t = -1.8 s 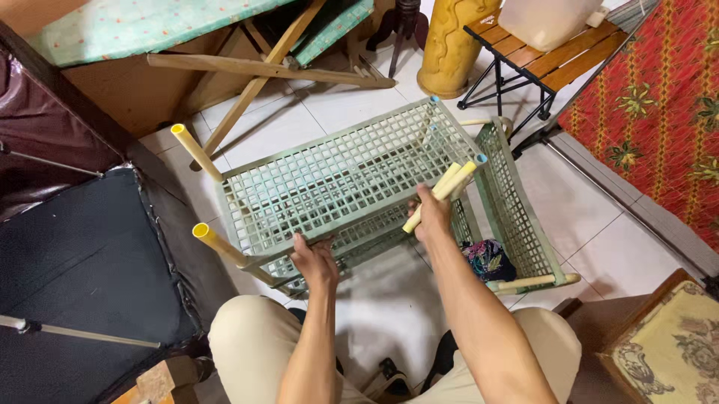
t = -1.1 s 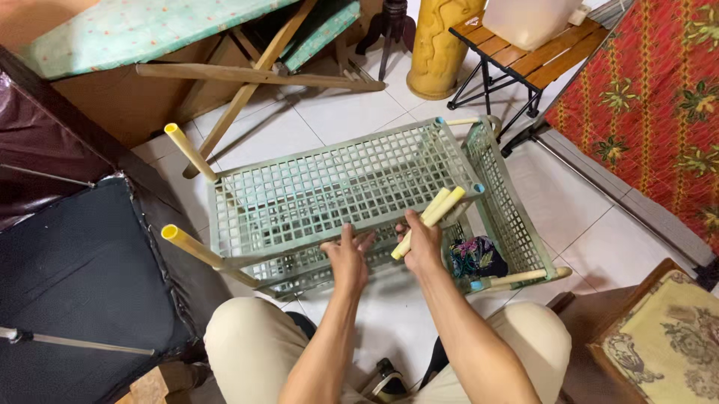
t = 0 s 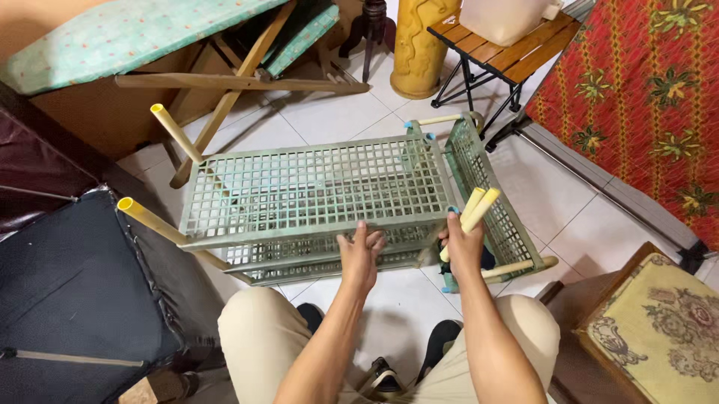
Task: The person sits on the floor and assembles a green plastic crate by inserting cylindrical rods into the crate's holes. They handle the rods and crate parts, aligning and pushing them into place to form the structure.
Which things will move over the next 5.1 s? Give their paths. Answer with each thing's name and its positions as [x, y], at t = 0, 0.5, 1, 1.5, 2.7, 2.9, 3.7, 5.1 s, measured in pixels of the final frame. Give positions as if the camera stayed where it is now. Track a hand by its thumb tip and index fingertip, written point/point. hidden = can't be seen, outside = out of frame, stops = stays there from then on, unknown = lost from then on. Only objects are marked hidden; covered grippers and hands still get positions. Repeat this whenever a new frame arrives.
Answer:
green plastic mesh rack with two upright rods: [318, 191] [315, 187] [318, 181] [323, 179] [325, 178] [328, 177] [349, 165] [356, 159]
cream rod with yellow tip: [472, 222] [466, 237] [450, 256] [435, 274] [472, 203] [473, 207] [460, 243] [393, 219]
cream rod with yellow tip: [463, 219] [456, 233] [441, 251] [425, 270] [461, 204] [462, 208] [451, 242] [411, 221]
left hand: [361, 223]/[353, 228] [351, 223]/[339, 229] [333, 218]/[328, 218] [322, 213]/[319, 210] [384, 255]/[379, 248] [378, 257]/[370, 249] [343, 247]/[345, 229] [347, 226]/[339, 204]
right hand: [450, 214]/[457, 214] [441, 230]/[448, 230] [425, 250]/[430, 252] [411, 270]/[412, 276] [447, 201]/[453, 197] [446, 206]/[452, 201] [432, 237]/[444, 234] [393, 229]/[387, 213]

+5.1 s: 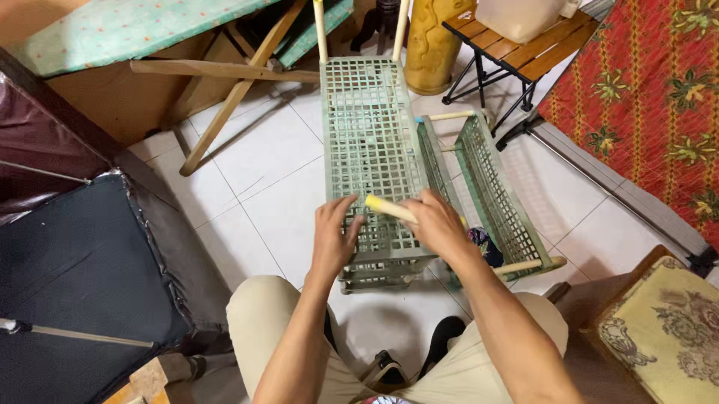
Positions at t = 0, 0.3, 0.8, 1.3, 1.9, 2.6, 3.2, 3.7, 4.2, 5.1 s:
cream rod with yellow tip: [407, 214] [389, 213] [404, 202] [471, 193] [457, 232] [486, 225] [475, 215] [478, 215] [469, 220] [464, 227]
cream rod with yellow tip: [425, 218] [394, 212] [384, 214] [393, 216] stops
left hand: [361, 219]/[354, 197] [363, 223]/[360, 211] [361, 226]/[359, 205] [365, 226]/[362, 207] [369, 229]/[364, 205] [400, 232]/[391, 207] [440, 248]/[439, 231] [424, 243]/[431, 230] [424, 246]/[432, 235] [456, 250]/[448, 232]
right hand: [406, 225]/[400, 209] [385, 225]/[377, 207] [394, 213]/[397, 204] [473, 181]/[456, 187] [461, 225]/[449, 212] [476, 218]/[465, 217] [477, 200]/[471, 202] [487, 169]/[489, 195] [466, 181]/[473, 200] [448, 212]/[449, 222]

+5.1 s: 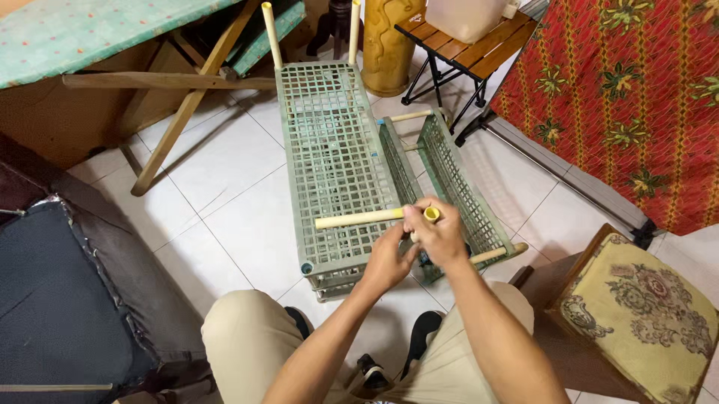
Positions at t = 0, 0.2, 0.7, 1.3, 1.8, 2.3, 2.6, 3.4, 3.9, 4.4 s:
left hand: [421, 246]/[411, 229] [428, 244]/[426, 231] [426, 243]/[426, 242] [431, 247]/[426, 233] [425, 243]/[424, 235] [433, 245]/[431, 232] [426, 242]/[425, 240] [433, 243]/[429, 234] [423, 244]/[424, 238] [430, 245]/[434, 238]
right hand: [408, 209]/[411, 219] [411, 214]/[417, 221] [401, 214]/[418, 233] [403, 229]/[424, 236] [407, 206]/[414, 227] [408, 224]/[425, 238] [405, 211]/[419, 234] [404, 225]/[419, 239] [406, 207]/[414, 231] [403, 220]/[427, 234]

